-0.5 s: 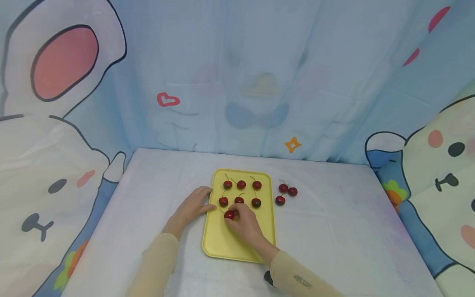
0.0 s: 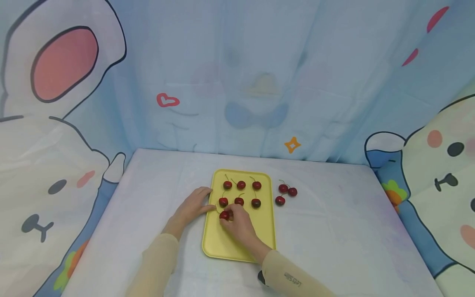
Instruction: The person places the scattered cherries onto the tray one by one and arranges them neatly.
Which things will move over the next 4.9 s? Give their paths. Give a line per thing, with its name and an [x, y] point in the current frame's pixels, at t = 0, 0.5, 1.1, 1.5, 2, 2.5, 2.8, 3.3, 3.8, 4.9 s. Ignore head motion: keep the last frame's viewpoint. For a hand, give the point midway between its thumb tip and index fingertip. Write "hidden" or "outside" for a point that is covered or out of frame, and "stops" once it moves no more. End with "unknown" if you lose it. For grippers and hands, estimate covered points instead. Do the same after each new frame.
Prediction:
dark red cherry: [292, 191] [292, 191] [292, 191] [292, 191] [292, 191] [292, 191] [293, 191] [293, 191] [298, 191] [254, 212]
right hand: [236, 214] [236, 213] [241, 210] [280, 198] [315, 194] [308, 190] [305, 188] [305, 187] [309, 188] [266, 208]

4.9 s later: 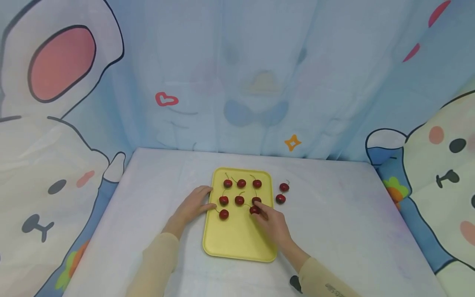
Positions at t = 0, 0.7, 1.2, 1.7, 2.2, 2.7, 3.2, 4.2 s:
dark red cherry: [255, 210] [241, 213] [239, 214] stops
right hand: [266, 207] [253, 209] [251, 211] [255, 209] [288, 194] [311, 192] [306, 185] [298, 181]

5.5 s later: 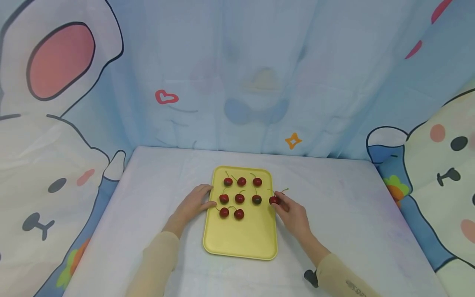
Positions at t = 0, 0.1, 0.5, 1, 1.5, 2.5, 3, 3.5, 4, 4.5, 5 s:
dark red cherry: [274, 200] [270, 203] [262, 214] [260, 216] stops
dark red cherry: [280, 197] [280, 197] [280, 197] [280, 197] [280, 197] [280, 197] [280, 197] [280, 197] [281, 197] [283, 194] [266, 196]
right hand: [286, 197] [282, 200] [273, 210] [270, 212] [271, 212] [299, 200] [297, 196] [296, 193] [294, 191] [294, 190] [276, 193]

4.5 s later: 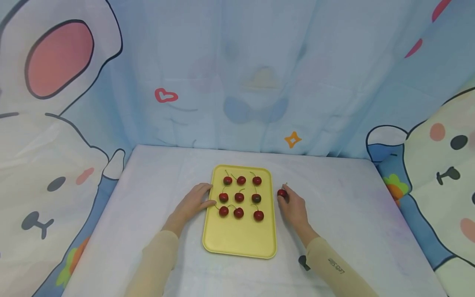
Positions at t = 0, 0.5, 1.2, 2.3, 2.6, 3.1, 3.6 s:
dark red cherry: [282, 193] [265, 195] [225, 229] [221, 235] stops
right hand: [293, 189] [276, 192] [237, 224] [231, 231] [232, 230] [238, 226] [260, 210]

